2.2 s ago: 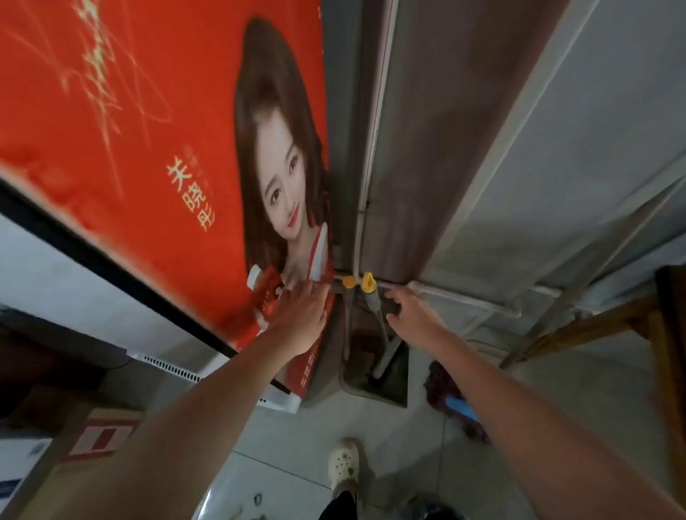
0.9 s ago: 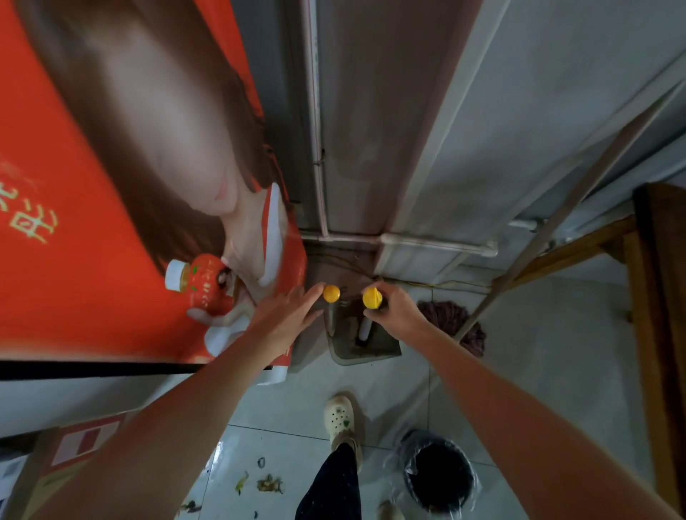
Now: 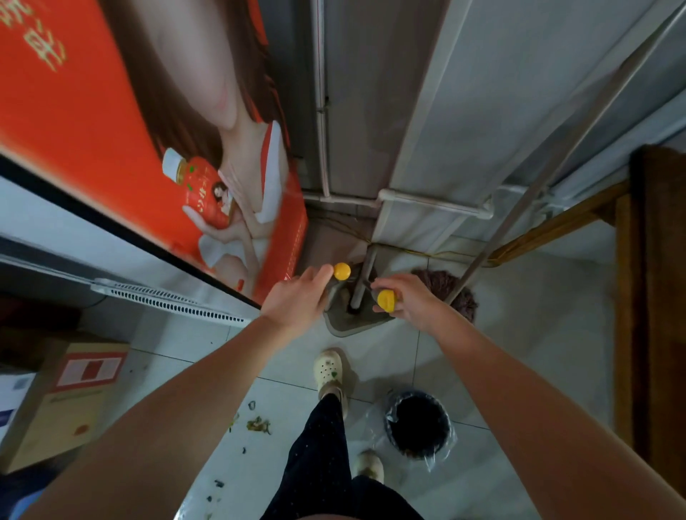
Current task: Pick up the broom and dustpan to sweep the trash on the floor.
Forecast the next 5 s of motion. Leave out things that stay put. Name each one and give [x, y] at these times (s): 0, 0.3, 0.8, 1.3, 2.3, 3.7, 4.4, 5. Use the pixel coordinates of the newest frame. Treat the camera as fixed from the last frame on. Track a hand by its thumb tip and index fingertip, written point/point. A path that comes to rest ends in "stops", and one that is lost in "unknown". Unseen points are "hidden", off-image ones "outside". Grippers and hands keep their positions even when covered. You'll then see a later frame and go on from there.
grey broom with yellow handle tip: [368, 284] [378, 316] [402, 368] [406, 416] outside outside outside outside
grey long-handled dustpan: [345, 307] [350, 331] [366, 381] [348, 432] outside outside outside outside
left hand: [328, 291]/[326, 273] [333, 322]/[328, 305] [353, 390]/[338, 365] [311, 464]/[290, 443] outside outside outside outside
right hand: [371, 284]/[371, 287] [389, 361]/[388, 344] [432, 413]/[430, 396] [429, 481]/[434, 460] outside outside outside outside

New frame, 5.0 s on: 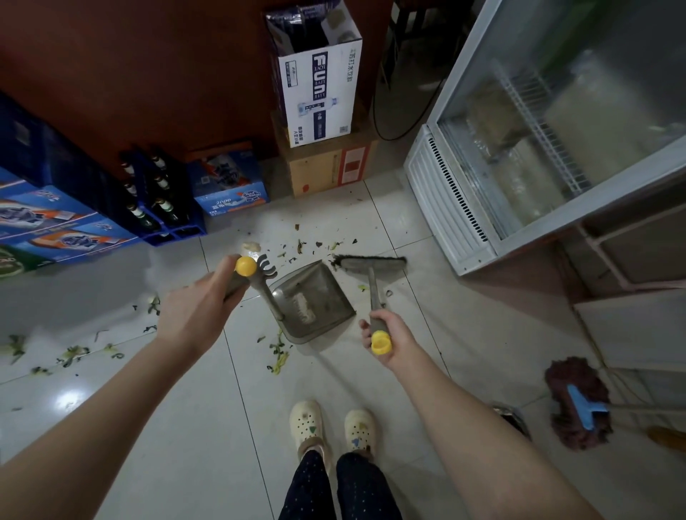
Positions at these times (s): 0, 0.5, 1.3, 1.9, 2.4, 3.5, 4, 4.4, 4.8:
grey broom with yellow handle tip: [373, 289] [374, 284] [429, 225] [398, 229] [385, 275] [369, 288] [392, 339] [299, 409] [340, 416]
grey long-handled dustpan: [300, 302] [289, 320] [345, 270] [333, 247] [319, 281] [303, 329] [260, 402] [194, 490] outside
left hand: [247, 283]/[236, 264] [244, 292]/[235, 270] [279, 248]/[262, 233] [271, 250]/[260, 231] [254, 263]/[240, 246] [214, 336]/[189, 321] [144, 425]/[119, 408] [83, 515]/[60, 494] outside
right hand: [368, 317]/[371, 319] [366, 338]/[368, 326] [456, 273]/[452, 254] [410, 267]/[409, 258] [421, 327]/[414, 302] [404, 331]/[397, 325] [401, 387]/[400, 381] [321, 459]/[319, 452] [364, 463]/[360, 458]

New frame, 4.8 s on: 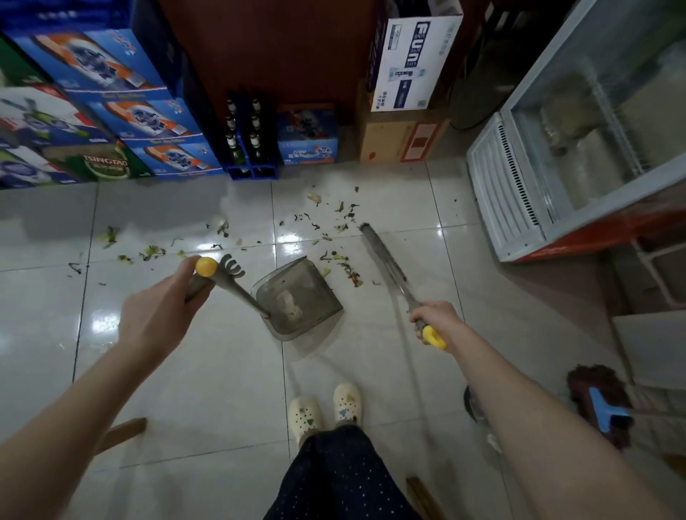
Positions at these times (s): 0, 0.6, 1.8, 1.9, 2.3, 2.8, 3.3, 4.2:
grey broom with yellow handle tip: [400, 284] [333, 296] [327, 321] [300, 317] [264, 318] [234, 324] [209, 284] [340, 201]
grey long-handled dustpan: [286, 299] [227, 326] [195, 333] [186, 340] [123, 366] [65, 367] [35, 356] [201, 228]
left hand: [209, 279]/[195, 264] [130, 320]/[117, 301] [88, 315]/[75, 297] [74, 324]/[62, 304] [28, 357]/[22, 335] outside outside [124, 208]/[110, 196]
right hand: [412, 324]/[410, 318] [332, 329]/[333, 325] [321, 365]/[323, 356] [296, 363]/[297, 354] [273, 364]/[271, 353] [234, 355]/[237, 350] [220, 314]/[224, 312] [348, 236]/[351, 230]

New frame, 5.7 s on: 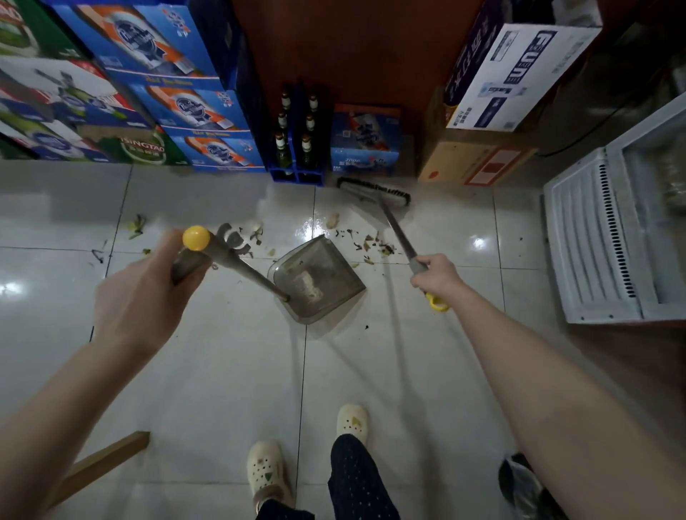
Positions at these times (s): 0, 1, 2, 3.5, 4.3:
grey broom with yellow handle tip: [399, 234] [430, 287] [368, 301] [269, 383] [143, 358]
grey long-handled dustpan: [303, 282] [272, 321] [203, 361] outside outside
left hand: [207, 258]/[181, 247] [172, 295]/[151, 278] [104, 339]/[88, 316] outside outside
right hand: [416, 283]/[415, 264] [431, 355]/[440, 329] [373, 362]/[378, 334] [262, 425]/[265, 424] [154, 392]/[160, 390]

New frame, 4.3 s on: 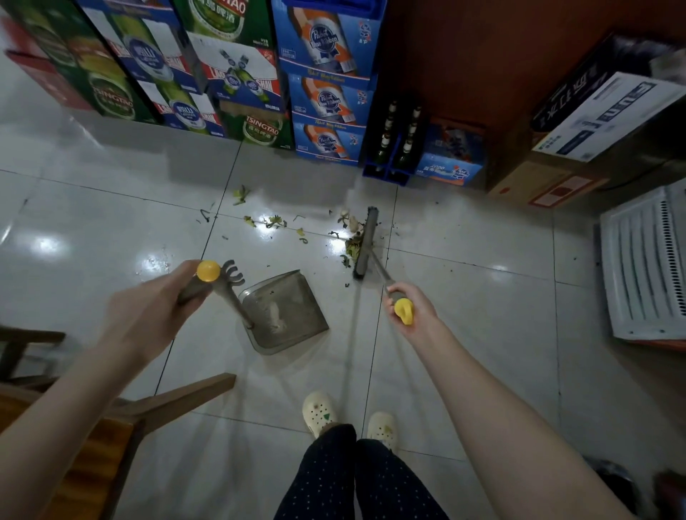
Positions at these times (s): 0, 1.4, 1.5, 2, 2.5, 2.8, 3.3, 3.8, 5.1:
grey broom with yellow handle tip: [381, 267] [411, 225] [414, 222] [429, 245] [364, 238] [276, 224] [206, 197] [176, 145] [200, 135]
grey long-handled dustpan: [272, 313] [377, 271] [379, 271] [364, 282] [277, 318] [160, 317] [44, 287] [54, 204] [90, 126]
left hand: [205, 294]/[201, 273] [297, 276]/[285, 252] [295, 275]/[285, 248] [263, 293]/[250, 266] [134, 329]/[101, 316] [8, 342]/outside outside outside [20, 155]/outside
right hand: [386, 292]/[392, 291] [416, 262]/[418, 252] [423, 261]/[424, 250] [431, 280]/[440, 273] [375, 278]/[372, 270] [308, 260]/[308, 249] [258, 225]/[250, 208] [219, 156]/[215, 155] [253, 141]/[244, 139]

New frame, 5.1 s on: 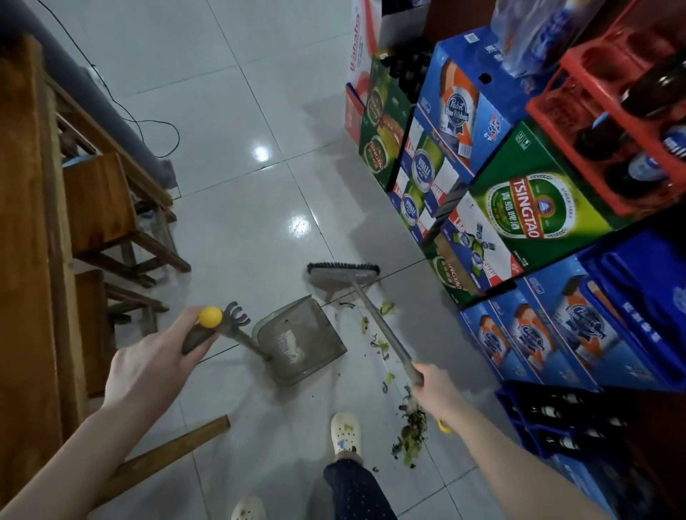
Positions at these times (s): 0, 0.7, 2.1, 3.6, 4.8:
grey broom with yellow handle tip: [381, 323] [372, 325] [361, 396] [426, 481] outside
grey long-handled dustpan: [286, 342] [298, 380] [231, 484] outside outside
left hand: [216, 338]/[208, 317] [229, 368]/[217, 346] [163, 469]/[155, 441] outside outside
right hand: [414, 384]/[410, 362] [397, 367]/[392, 357] [407, 466]/[394, 440] outside outside

